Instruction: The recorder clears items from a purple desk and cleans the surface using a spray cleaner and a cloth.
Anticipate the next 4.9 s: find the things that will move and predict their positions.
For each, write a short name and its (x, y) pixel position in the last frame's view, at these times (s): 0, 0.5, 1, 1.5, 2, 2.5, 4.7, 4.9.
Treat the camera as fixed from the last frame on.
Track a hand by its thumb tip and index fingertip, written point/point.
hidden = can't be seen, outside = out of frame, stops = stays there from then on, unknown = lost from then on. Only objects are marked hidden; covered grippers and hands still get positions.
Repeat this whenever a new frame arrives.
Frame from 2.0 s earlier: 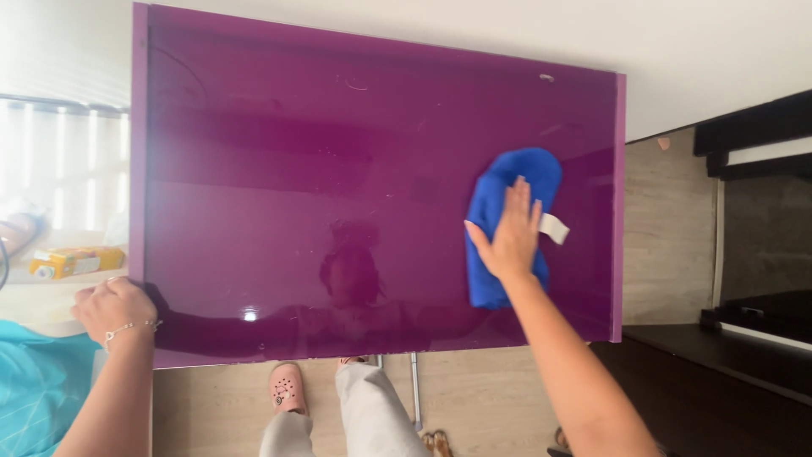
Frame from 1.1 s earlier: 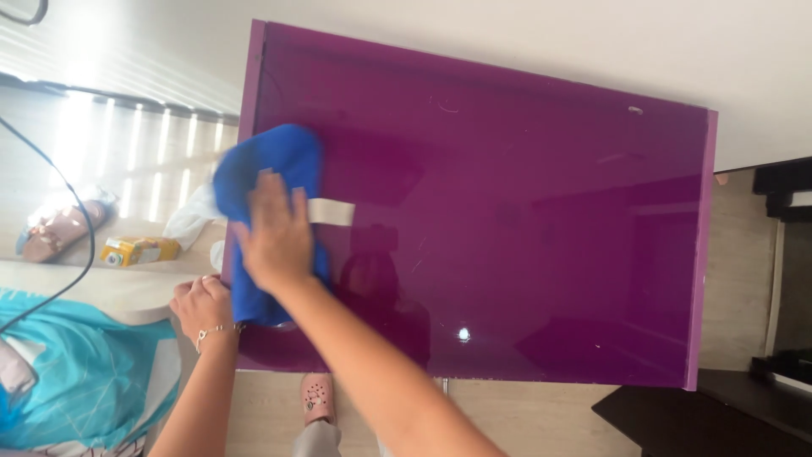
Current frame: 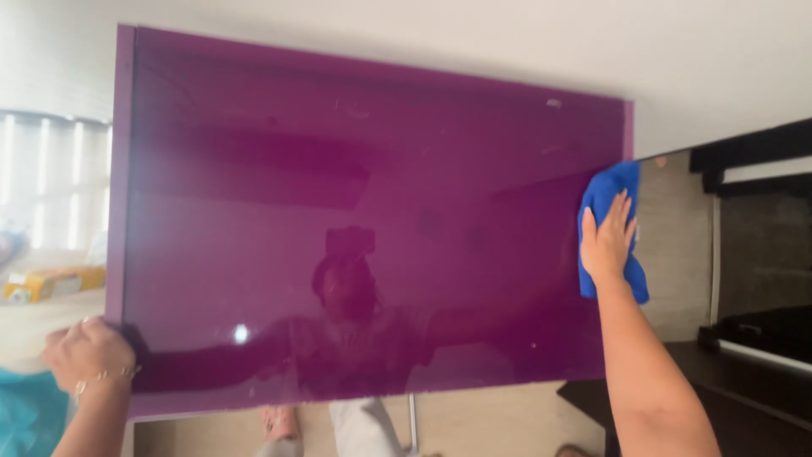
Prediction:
blue microfiber cloth: (612, 228) (391, 179) (177, 174) (288, 183) (611, 177) (563, 127) (555, 123) (573, 133)
left hand: (91, 323)/(104, 324) (98, 321)/(116, 327) (99, 318)/(120, 323) (101, 341)/(120, 339) (84, 350)/(101, 342) (101, 354)/(112, 347) unknown
right hand: (587, 213)/(619, 198) (337, 191)/(381, 156) (127, 193)/(143, 156) (333, 173)/(296, 135) (613, 148)/(643, 144) (544, 90)/(573, 89) (542, 83)/(555, 84) (571, 99)/(571, 100)

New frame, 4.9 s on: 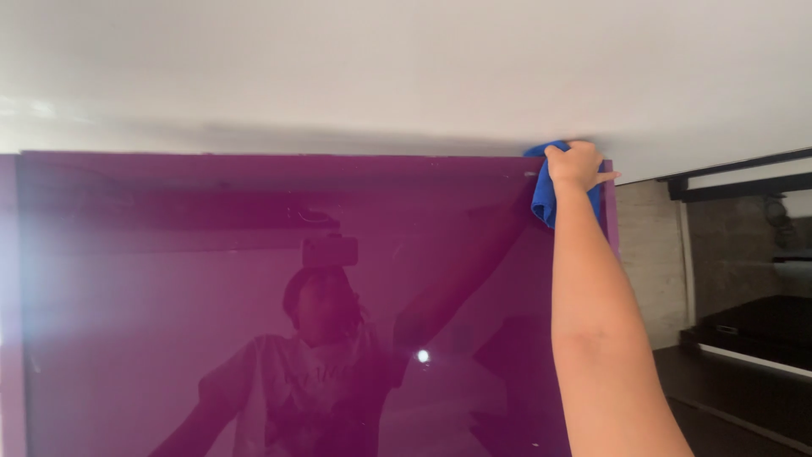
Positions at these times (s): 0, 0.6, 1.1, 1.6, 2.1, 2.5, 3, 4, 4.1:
blue microfiber cloth: (558, 185) (434, 183) (111, 185) (448, 196) (551, 236) (126, 308) (542, 340) (485, 416) (577, 420)
right hand: (553, 151)/(553, 151) (394, 137)/(406, 140) (14, 174)/(17, 140) (415, 189)/(426, 154) (521, 220)/(552, 211) (91, 361)/(122, 305) (506, 338)/(537, 317) (447, 433)/(471, 401) (542, 417)/(567, 393)

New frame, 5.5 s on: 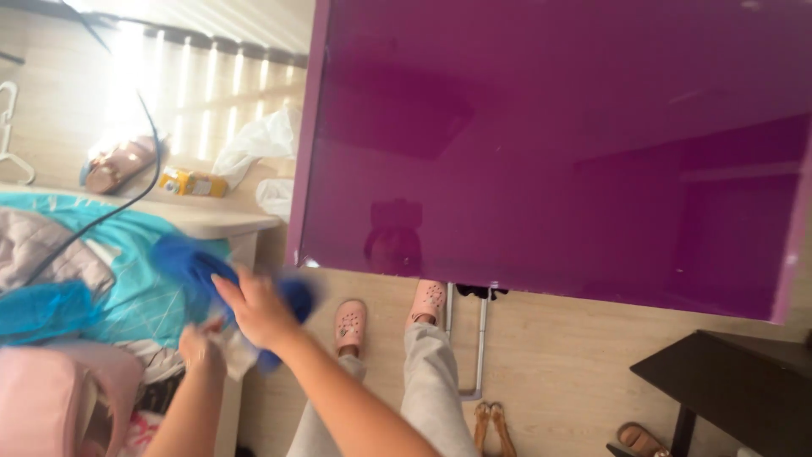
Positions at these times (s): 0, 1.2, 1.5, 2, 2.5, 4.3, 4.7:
blue microfiber cloth: (228, 289) (583, 253) (338, 210) (270, 270) (324, 261) (337, 316) (340, 51)
white wet wipe: (236, 353) (276, 274) (267, 310) (213, 374) (137, 400) outside outside
left hand: (191, 325)/(210, 318) (246, 210)/(262, 218) (229, 266)/(255, 275) (149, 327)/(195, 316) (171, 336)/(152, 335) (49, 438)/outside (26, 426)/outside
right hand: (226, 277)/(227, 282) (560, 259)/(598, 244) (293, 256)/(316, 227) (219, 299)/(231, 273) (294, 296)/(290, 252) (225, 330)/(229, 330) (233, 299)/(240, 281)

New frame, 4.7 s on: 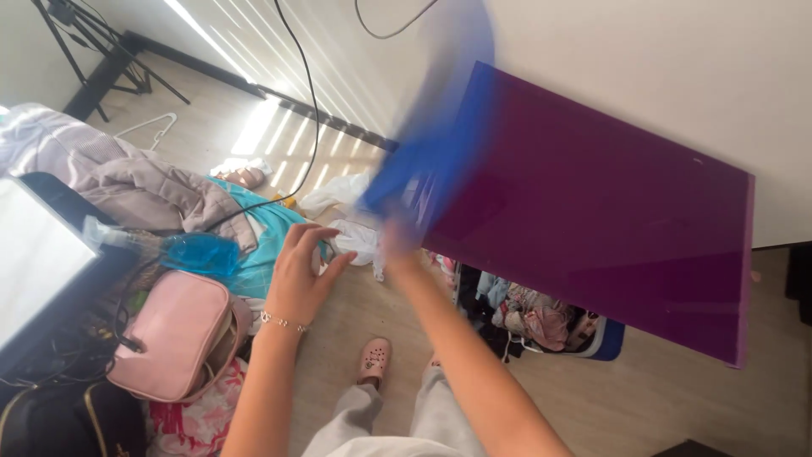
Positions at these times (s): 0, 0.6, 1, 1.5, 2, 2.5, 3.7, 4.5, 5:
blue microfiber cloth: (434, 140) (341, 256) (360, 276) (323, 228) (183, 258) (168, 268) (168, 268) (168, 268) hidden
white wet wipe: (317, 258) (327, 305) (333, 332) (337, 300) (379, 280) (407, 296) (658, 339) (648, 318) (663, 332)
left hand: (351, 253)/(335, 230) (366, 290)/(357, 267) (344, 265)/(350, 277) (281, 242)/(283, 252) (66, 293)/(68, 305) (401, 304)/(392, 264) (640, 321)/(628, 292) (655, 297)/(652, 289) (616, 268)/(610, 257)
right hand: (401, 249)/(400, 242) (367, 275)/(360, 259) (349, 345)/(356, 317) (353, 295)/(345, 297) (398, 280)/(388, 266) (416, 273)/(408, 267) (688, 339)/(670, 324) (658, 307)/(648, 300) (740, 351)/(722, 344)

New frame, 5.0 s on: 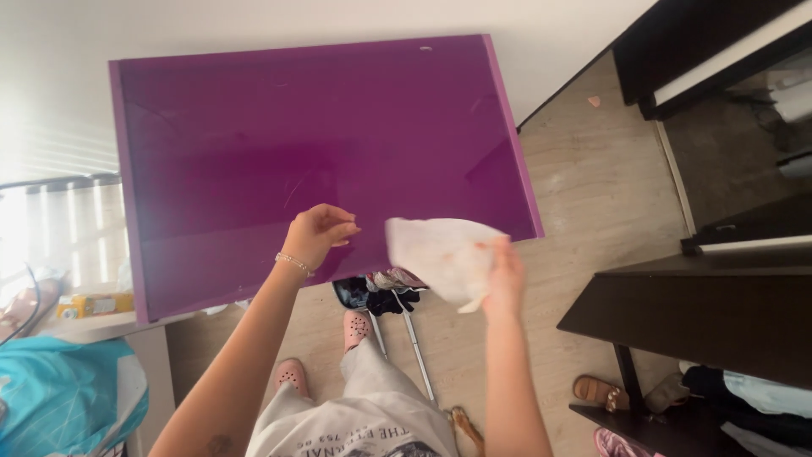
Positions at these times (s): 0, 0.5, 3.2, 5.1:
white wet wipe: (444, 258) (508, 223) (492, 197) (504, 191)
left hand: (352, 231)/(347, 220) (289, 245)/(279, 241) unknown
right hand: (510, 241)/(498, 240) (463, 226)/(477, 213) (477, 185)/(513, 179) (496, 184)/(505, 167)

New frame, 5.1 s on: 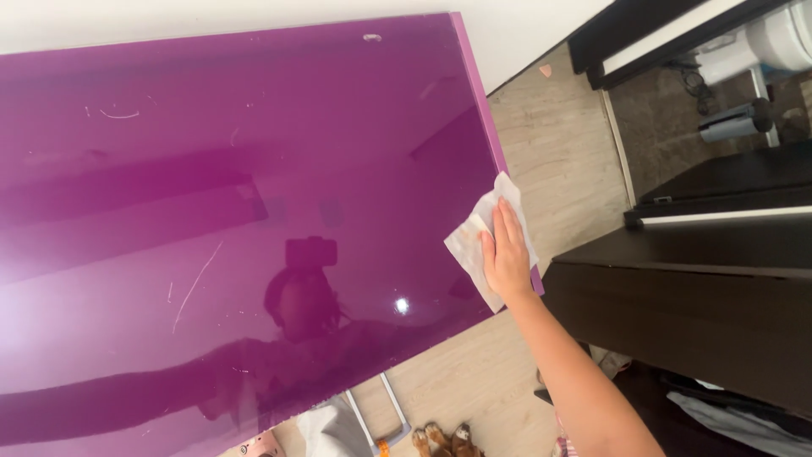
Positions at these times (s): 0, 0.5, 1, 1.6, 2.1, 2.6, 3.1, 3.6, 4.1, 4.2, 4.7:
white wet wipe: (494, 241) (464, 147) (426, 62) (247, 85) (24, 128) outside outside outside (148, 430) (208, 401) (435, 298)
right hand: (482, 232)/(493, 208) (449, 139)/(463, 112) (402, 46)/(434, 22) (188, 55)/(235, 50) outside outside outside outside outside (198, 427)/(158, 424) (424, 312)/(410, 297)

